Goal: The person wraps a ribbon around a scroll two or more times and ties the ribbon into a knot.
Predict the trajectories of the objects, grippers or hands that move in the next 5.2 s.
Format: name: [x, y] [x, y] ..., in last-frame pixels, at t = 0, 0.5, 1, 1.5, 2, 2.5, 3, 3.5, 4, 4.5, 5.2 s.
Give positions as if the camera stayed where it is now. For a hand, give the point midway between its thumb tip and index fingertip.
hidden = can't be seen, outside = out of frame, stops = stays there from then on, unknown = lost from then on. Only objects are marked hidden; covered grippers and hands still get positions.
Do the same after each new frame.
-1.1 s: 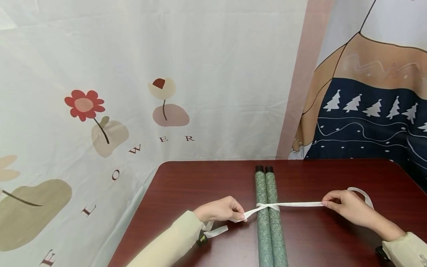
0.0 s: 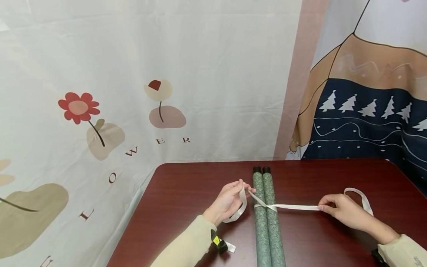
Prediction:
left hand: [240, 184] [245, 186] [250, 192] [249, 192] [248, 190] [249, 191] [248, 192] [247, 192] [247, 192] [246, 194] [252, 190]
right hand: [313, 210] [311, 214] [339, 191] [364, 212] [364, 215] [334, 187] [292, 182] [266, 181] [249, 186] [250, 183] [248, 188]

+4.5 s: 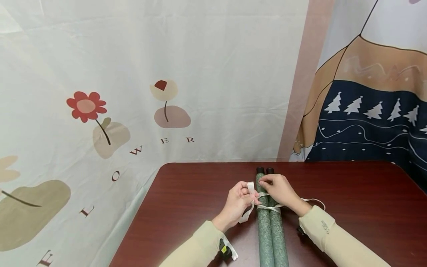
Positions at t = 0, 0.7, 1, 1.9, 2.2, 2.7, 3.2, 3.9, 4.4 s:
left hand: [249, 194] [255, 190] [251, 191] [247, 202] [238, 200] [220, 204] [225, 221] outside [302, 257]
right hand: [253, 183] [251, 188] [255, 186] [258, 186] [260, 184] stops

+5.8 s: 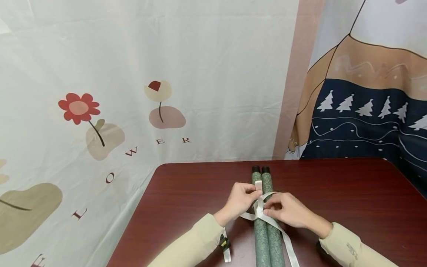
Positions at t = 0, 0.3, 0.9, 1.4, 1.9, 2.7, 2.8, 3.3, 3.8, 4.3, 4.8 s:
white ribbon: [261, 211] [261, 211] [264, 206] [267, 205] [267, 205] [267, 207] [266, 207] [269, 205] [270, 205] stops
left hand: [257, 193] [255, 194] [252, 197] [252, 198] [252, 198] [253, 197] [253, 197] [257, 207] [264, 223] [258, 235] [265, 204]
right hand: [259, 212] [261, 223] [286, 212] [306, 209] [320, 209] [276, 214] [275, 215] [275, 204] [277, 201] [273, 198] [272, 200]

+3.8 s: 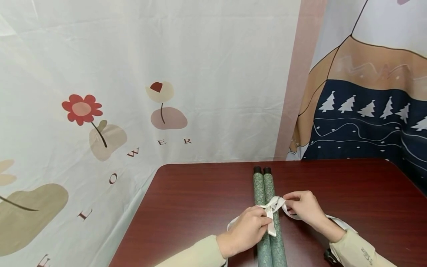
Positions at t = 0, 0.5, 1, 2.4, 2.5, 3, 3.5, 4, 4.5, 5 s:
left hand: [266, 224] [260, 236] [267, 205] [269, 205] [270, 207] [270, 212] [269, 213] [269, 212] [261, 236] [248, 229]
right hand: [279, 201] [275, 199] [274, 201] [271, 204] [272, 205] [276, 207] [276, 199] [266, 202] [267, 199] [270, 194]

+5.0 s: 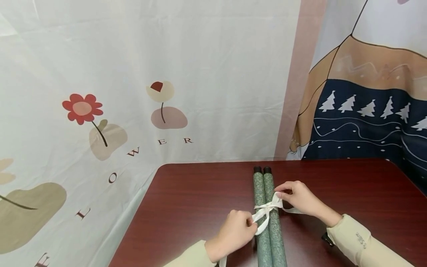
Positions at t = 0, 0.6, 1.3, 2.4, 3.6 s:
left hand: [247, 229] [228, 212] [228, 197] [226, 193] [217, 197]
right hand: [270, 194] [282, 192] [287, 193] [293, 194] [307, 203]

